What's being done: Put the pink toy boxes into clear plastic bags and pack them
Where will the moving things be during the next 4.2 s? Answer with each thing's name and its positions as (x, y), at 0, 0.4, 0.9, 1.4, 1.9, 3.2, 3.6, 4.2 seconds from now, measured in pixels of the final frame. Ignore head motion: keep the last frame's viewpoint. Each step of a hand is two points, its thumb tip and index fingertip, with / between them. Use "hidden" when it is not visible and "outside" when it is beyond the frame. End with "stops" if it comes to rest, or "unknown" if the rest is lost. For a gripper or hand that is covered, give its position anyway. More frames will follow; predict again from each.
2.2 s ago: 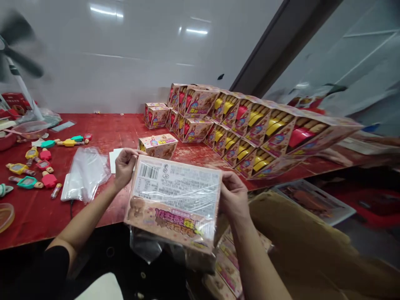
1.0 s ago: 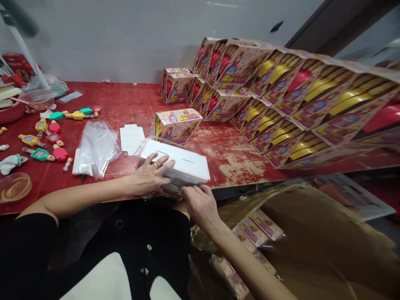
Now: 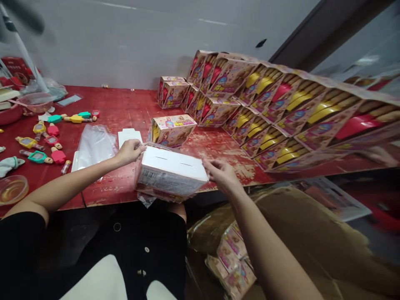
pink toy box: (171, 174) (171, 174) (164, 179) (156, 178) (146, 182) (154, 180) (152, 175) (168, 177)
clear plastic bag: (171, 173) (172, 166) (162, 170) (153, 170) (142, 177) (154, 174) (152, 172) (170, 171)
left hand: (146, 147)/(140, 153) (147, 138)/(141, 145) (135, 141)/(132, 141) (125, 146)/(119, 129) (124, 150)/(114, 136) (125, 151)/(119, 129) (121, 153)/(111, 131) (153, 184)/(161, 179)
right hand: (199, 160)/(203, 165) (204, 149)/(209, 155) (178, 141)/(187, 124) (142, 130)/(138, 130) (125, 142)/(118, 131) unknown

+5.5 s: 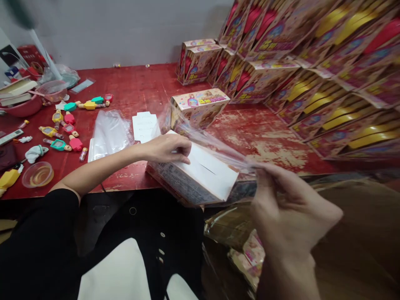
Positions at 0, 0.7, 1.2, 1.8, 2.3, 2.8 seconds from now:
clear plastic bag: (199, 164) (200, 168) (197, 166) (201, 173) (198, 165) (199, 168)
left hand: (189, 162)/(182, 160) (197, 139)/(192, 136) (164, 107)/(160, 101) (147, 145)/(149, 147) (136, 161)/(146, 150) (159, 143)/(165, 132)
right hand: (255, 169)/(255, 157) (225, 203)/(208, 189) (218, 210)/(206, 195) (223, 215)/(221, 203) (237, 206)/(258, 191) (231, 185)/(247, 168)

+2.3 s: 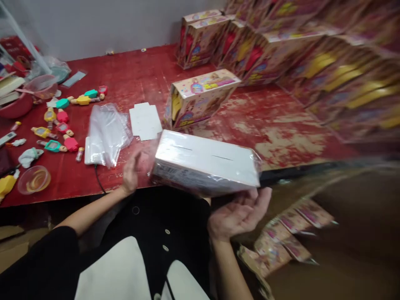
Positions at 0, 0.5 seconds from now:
left hand: (135, 161)/(146, 147) (160, 141)/(166, 126)
right hand: (251, 208)/(279, 191) (246, 185)/(265, 165)

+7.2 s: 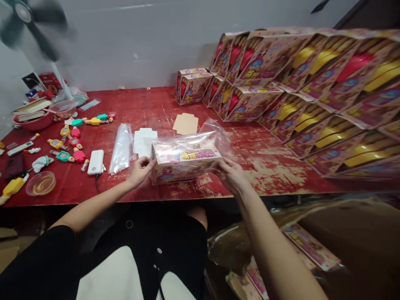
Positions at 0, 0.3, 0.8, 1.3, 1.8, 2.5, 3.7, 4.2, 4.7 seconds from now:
pink toy box: (185, 162) (181, 158) (184, 159) (184, 161) (179, 155) (177, 161) (223, 191) (166, 170) (155, 167)
clear plastic bag: (189, 148) (182, 141) (182, 149) (185, 155) (179, 149) (177, 158) (230, 205) (170, 162) (157, 159)
left hand: (156, 158)/(152, 162) (151, 136)/(146, 142) (152, 150)/(145, 149) (158, 172)/(153, 167) (146, 156)/(150, 154) (148, 159)/(147, 160) (148, 115)/(150, 121) (138, 150)/(136, 144) (133, 131)/(116, 112)
right hand: (218, 158)/(217, 160) (211, 138)/(216, 141) (220, 149)/(220, 147) (209, 164)/(216, 165) (210, 143)/(206, 149) (207, 166)/(212, 172) unknown

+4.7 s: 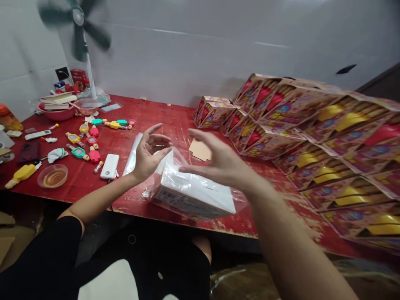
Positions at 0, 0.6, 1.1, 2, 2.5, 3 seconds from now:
pink toy box: (193, 192) (177, 192) (167, 191) (167, 193) (185, 188) (192, 191)
clear plastic bag: (193, 183) (176, 183) (167, 184) (168, 185) (188, 179) (195, 185)
left hand: (172, 148)/(158, 125) (165, 150)/(147, 127) (162, 146)/(142, 123) (161, 149)/(139, 118) (159, 141)/(145, 115) (176, 185)/(181, 184)
right hand: (188, 160)/(192, 136) (172, 148)/(168, 138) (161, 147)/(156, 140) (165, 145)/(164, 138) unknown

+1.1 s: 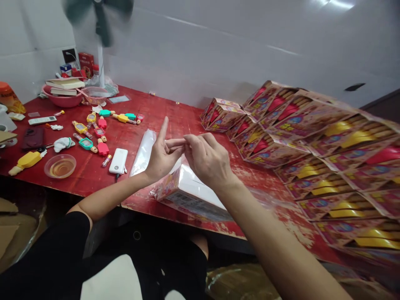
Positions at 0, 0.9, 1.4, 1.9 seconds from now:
pink toy box: (193, 193) (194, 195) (210, 191) (214, 194)
clear plastic bag: (193, 186) (195, 187) (214, 182) (218, 188)
left hand: (193, 146)/(167, 118) (192, 149)/(170, 113) (186, 139)/(173, 109) (198, 187)/(201, 185)
right hand: (189, 146)/(184, 138) (195, 144)/(195, 137) unknown

